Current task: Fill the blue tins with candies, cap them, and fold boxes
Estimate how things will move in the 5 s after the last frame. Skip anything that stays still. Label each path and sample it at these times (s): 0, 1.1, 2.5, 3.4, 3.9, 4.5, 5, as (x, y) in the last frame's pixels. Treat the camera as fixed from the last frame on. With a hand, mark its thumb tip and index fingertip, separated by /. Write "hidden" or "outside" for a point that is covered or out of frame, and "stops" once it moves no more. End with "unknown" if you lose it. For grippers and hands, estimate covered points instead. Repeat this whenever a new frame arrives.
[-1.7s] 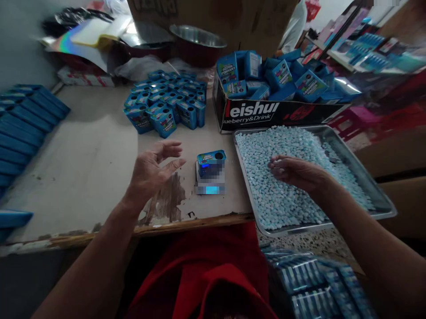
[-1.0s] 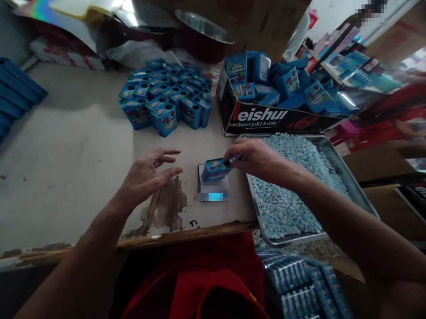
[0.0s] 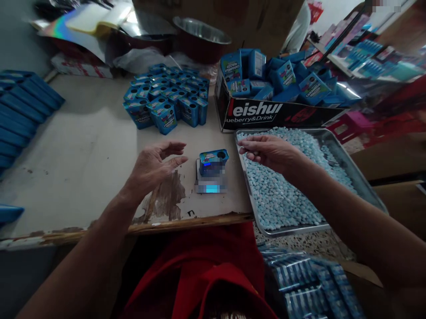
blue candy tin: (214, 162) (214, 149) (201, 157) outside (16, 187) stops
blue candy tin: (164, 117) (164, 117) (164, 117) (178, 130) (211, 163) (214, 165) (214, 165)
left hand: (190, 158)/(185, 146) (213, 161)/(227, 154) (203, 159)/(197, 147) outside unknown
right hand: (242, 146)/(240, 146) (240, 147)/(228, 152) (236, 144)/(230, 145) (185, 127)/(191, 128) (218, 167)/(219, 164) (266, 178)/(263, 175) (271, 166)/(277, 164)

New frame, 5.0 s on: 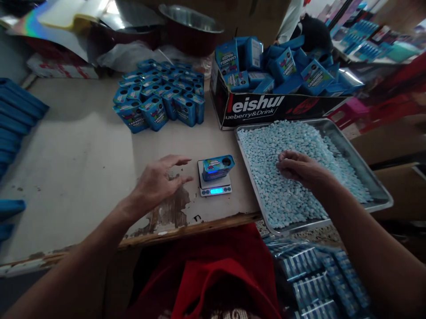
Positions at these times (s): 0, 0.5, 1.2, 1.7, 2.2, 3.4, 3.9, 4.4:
blue candy tin: (218, 167) (217, 167) (218, 167) (218, 167) (215, 164) hidden hidden (37, 198)
blue candy tin: (155, 114) (155, 114) (155, 114) (155, 114) (155, 114) (206, 162) (214, 167) (214, 167)
left hand: (193, 177)/(190, 160) (213, 177)/(207, 160) (195, 172)/(190, 157) (216, 173)/(210, 147) (212, 166)/(216, 158) unknown
right hand: (277, 165)/(283, 162) (246, 161)/(246, 157) (239, 149)/(240, 149) (258, 148)/(253, 145) (262, 145)/(259, 143) (211, 163)/(218, 163) (268, 181)/(261, 170) unknown

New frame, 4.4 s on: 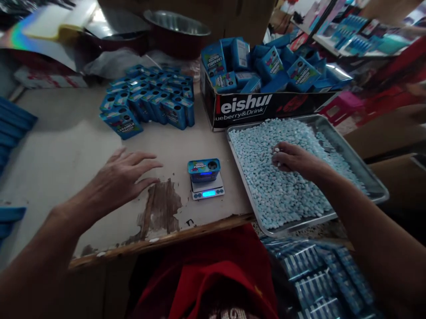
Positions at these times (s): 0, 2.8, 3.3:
left hand: (158, 176)/(161, 166) (127, 162)/(122, 151) (198, 181)/(193, 152)

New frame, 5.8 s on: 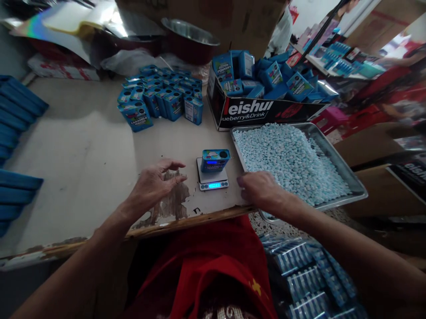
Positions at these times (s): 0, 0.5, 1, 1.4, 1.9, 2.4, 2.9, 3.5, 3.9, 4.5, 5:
left hand: (187, 177)/(184, 168) (188, 170)/(186, 161) (194, 163)/(189, 155) (199, 159)/(193, 150) (192, 155)/(187, 148) (185, 156)/(181, 149) (193, 170)/(187, 167) (182, 177)/(183, 175) (176, 179)/(178, 181) (228, 149)/(228, 145) (181, 148)/(178, 147)
right hand: (244, 184)/(243, 184) (224, 153)/(219, 154) (259, 175)/(257, 171) (269, 171)/(267, 169) (226, 149)/(226, 148) (223, 149)/(223, 148) (254, 144)/(251, 144) (266, 177)/(262, 178) unknown

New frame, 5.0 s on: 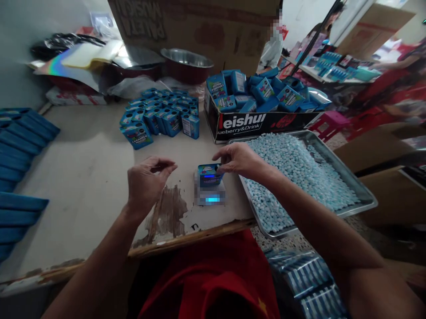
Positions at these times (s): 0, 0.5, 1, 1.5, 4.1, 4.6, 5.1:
left hand: (176, 166)/(174, 164) (172, 171)/(170, 169) (184, 173)/(182, 171) (196, 179)/(190, 162) unknown
right hand: (217, 170)/(212, 162) (250, 172)/(251, 166) (265, 183)/(262, 181) (251, 169)/(252, 168) (249, 168)/(250, 163) (265, 182)/(263, 179) (265, 175)/(267, 176)

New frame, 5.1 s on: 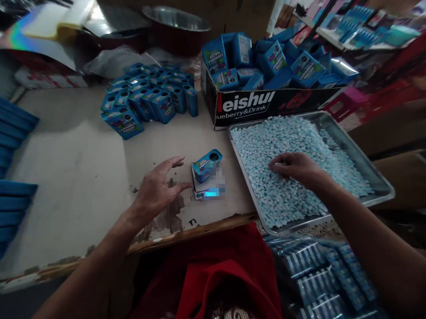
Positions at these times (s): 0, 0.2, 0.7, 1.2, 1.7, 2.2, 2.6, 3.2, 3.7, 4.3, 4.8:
blue candy tin: (207, 165) (207, 165) (210, 162) (253, 144) (217, 165) (213, 168) (213, 168) (213, 168) (77, 137) outside outside
blue candy tin: (123, 122) (123, 122) (123, 122) (123, 122) (123, 122) (123, 122) (123, 122) (123, 122) (123, 122) (129, 129) (204, 171)
left hand: (191, 182)/(183, 158) (188, 185)/(180, 163) (212, 169)/(206, 160) (250, 150)/(262, 146) (218, 171)/(211, 160) (185, 166)/(178, 152) (182, 160)/(175, 148) (210, 171)/(206, 144) (95, 145)/(90, 128) (12, 172)/(9, 165) (62, 151)/(62, 142)
right hand: (270, 166)/(272, 167) (250, 161)/(251, 161) (264, 159)/(262, 153) (273, 147)/(264, 146) (285, 137)/(268, 145) (260, 178)/(257, 170) (268, 168)/(267, 166) (267, 167)/(266, 166) (181, 132)/(177, 128) (131, 122)/(134, 123) (212, 168)/(215, 171)

